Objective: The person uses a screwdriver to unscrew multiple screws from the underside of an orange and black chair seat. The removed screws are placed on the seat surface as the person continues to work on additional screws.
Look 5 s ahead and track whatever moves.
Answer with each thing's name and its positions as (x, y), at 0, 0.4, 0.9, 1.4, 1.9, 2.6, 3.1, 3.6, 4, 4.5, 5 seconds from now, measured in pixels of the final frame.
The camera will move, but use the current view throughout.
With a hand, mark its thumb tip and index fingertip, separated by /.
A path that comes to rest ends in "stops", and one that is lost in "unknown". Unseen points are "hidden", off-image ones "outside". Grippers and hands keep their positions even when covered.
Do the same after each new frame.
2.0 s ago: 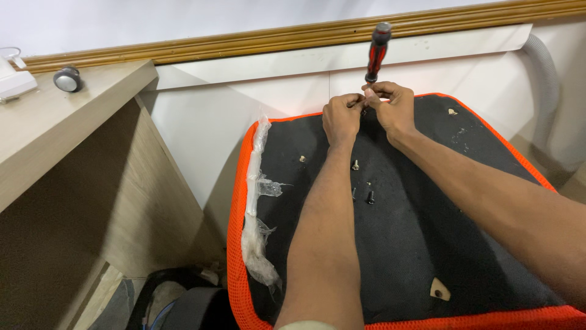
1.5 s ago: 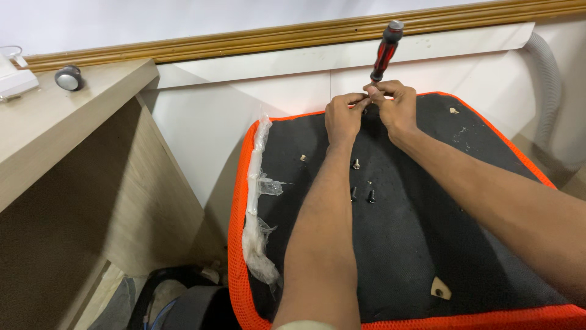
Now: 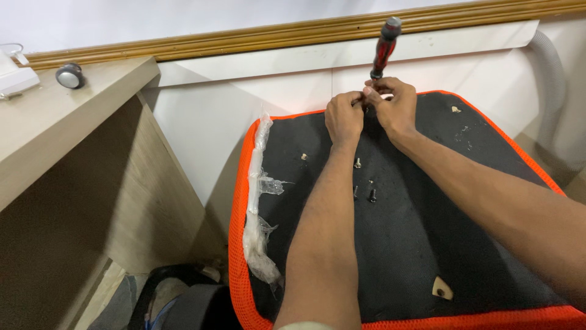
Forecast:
red and black screwdriver: (382, 57) (381, 58) (379, 54) (377, 58) (380, 56) (383, 56) (381, 57) (363, 59) (372, 56) (381, 57) (390, 52)

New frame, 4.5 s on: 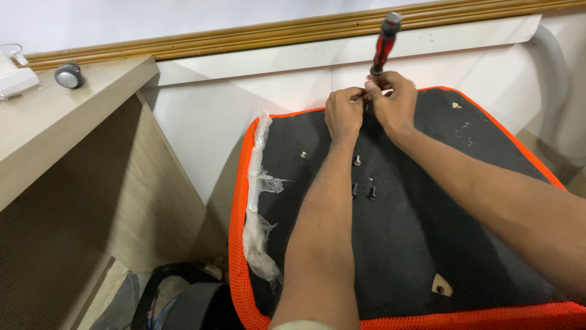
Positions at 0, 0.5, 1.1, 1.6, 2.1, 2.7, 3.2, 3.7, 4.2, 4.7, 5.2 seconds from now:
red and black screwdriver: (382, 53) (391, 48) (381, 50) (376, 51) (379, 55) (380, 50) (377, 52) (380, 56) (399, 49) (398, 51) (414, 50)
black screw: hidden hidden (366, 106) (365, 107) (366, 107) (367, 106) (366, 107) (374, 106) (381, 106) (389, 105) (390, 105)
left hand: (364, 95)/(365, 92) (368, 95)/(367, 89) (365, 95)/(364, 93) (368, 95)/(365, 92) (365, 96)/(363, 93) (368, 94)/(364, 92) (370, 96)/(365, 96) (369, 96)/(367, 94) (381, 96)/(380, 92) (386, 95)/(386, 94) (392, 94)/(391, 92)
right hand: (369, 86)/(372, 80) (375, 81)/(376, 81) (367, 85)/(370, 81) (369, 84)/(368, 80) (365, 88)/(370, 83) (370, 86)/(370, 82) (369, 86)/(372, 84) (369, 88)/(372, 86) (385, 84)/(384, 81) (391, 82)/(394, 80) (398, 82)/(394, 81)

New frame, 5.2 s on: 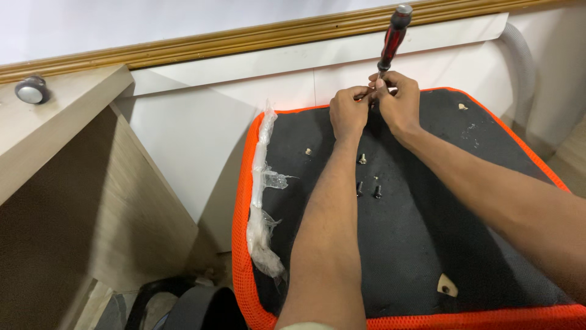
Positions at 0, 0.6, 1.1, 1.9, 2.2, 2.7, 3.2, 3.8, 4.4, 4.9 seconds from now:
red and black screwdriver: (389, 50) (392, 50) (379, 48) (381, 44) (384, 45) (375, 46) stops
right hand: (377, 82)/(372, 80) (378, 82)/(375, 80) (371, 81)/(375, 76) (371, 77)/(374, 77) (374, 79)/(374, 78) (367, 79)/(371, 76) (371, 79)/(368, 77) (371, 78)/(371, 72) (366, 80)/(367, 75) (365, 80)/(366, 75)

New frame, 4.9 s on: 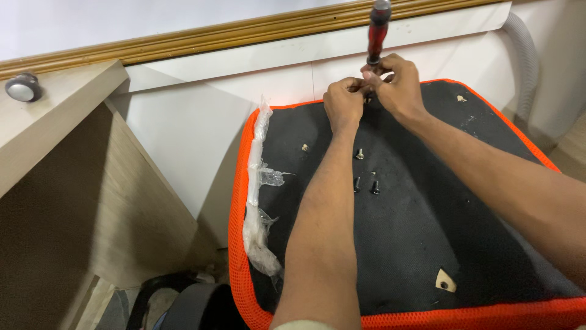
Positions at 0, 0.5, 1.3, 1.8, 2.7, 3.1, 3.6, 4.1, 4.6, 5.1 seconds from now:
red and black screwdriver: (375, 43) (381, 38) (372, 39) (429, 46) (441, 76) (445, 78) (434, 77) (480, 82) (471, 89) (480, 89)
black screw: (368, 97) (367, 98) (364, 92) (365, 100) (369, 127) (373, 151) (373, 151) (389, 149) (351, 164) (316, 178)
shiny metal screw: (359, 154) (359, 154) (359, 154) (359, 154) (345, 153) (340, 153) (313, 168) (289, 181) stops
left hand: (366, 87)/(367, 86) (370, 85)/(368, 80) (370, 96)/(365, 88) (366, 94)/(365, 88) (375, 133)/(368, 127) (353, 162)/(345, 150) (346, 136)/(344, 134) (392, 139)/(396, 138) (367, 138)/(366, 142) (375, 131)/(378, 134)
right hand: (365, 75)/(366, 70) (375, 70)/(372, 61) (377, 74)/(372, 56) (410, 72)/(410, 56) (419, 100)/(420, 97) (425, 103)/(423, 98) (426, 106)/(427, 102) (440, 99)/(444, 97) (434, 101)/(440, 96) (441, 99)/(454, 91)

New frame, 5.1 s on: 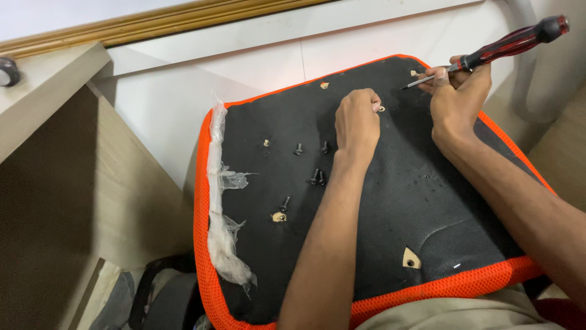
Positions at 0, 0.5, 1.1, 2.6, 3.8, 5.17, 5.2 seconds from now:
red and black screwdriver: (485, 55) (452, 53) (445, 57) (389, 54) (371, 50) stops
left hand: (372, 104)/(375, 108) (367, 112)/(365, 110) (356, 111)/(353, 97) (356, 116)/(355, 113) (350, 108)/(357, 105) (359, 98)/(355, 97) (359, 98)/(354, 97)
right hand: (443, 68)/(457, 59) (412, 72)/(424, 61) (408, 74)/(418, 64) (363, 85)/(377, 81) (360, 85)/(352, 85) (356, 86)/(361, 87) (355, 86)/(362, 88)

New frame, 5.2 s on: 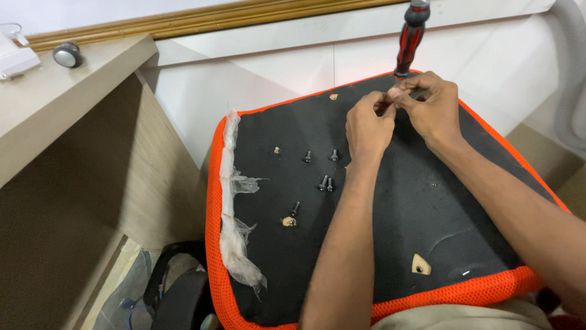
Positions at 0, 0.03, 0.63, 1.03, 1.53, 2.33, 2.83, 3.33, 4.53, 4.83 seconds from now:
red and black screwdriver: (406, 53) (407, 55) (413, 51) (417, 54) (405, 56) (401, 53) (404, 53) (411, 52) (391, 51) (407, 51)
left hand: (394, 103)/(389, 102) (394, 103)/(389, 101) (392, 102)/(392, 97) (398, 104)/(391, 101) (391, 102)/(389, 96) (389, 101)/(384, 98) (379, 104)/(388, 99) (388, 102)/(385, 97) (379, 101)/(387, 98) (383, 104)/(388, 103)
right hand: (392, 91)/(397, 92) (391, 91)/(398, 93) (398, 87)/(395, 87) (393, 89)/(402, 91) (395, 88)/(395, 87) (388, 92)/(392, 87) (389, 91)/(386, 88) (389, 88)/(397, 88) (391, 88)/(387, 81) (391, 89)/(389, 85)

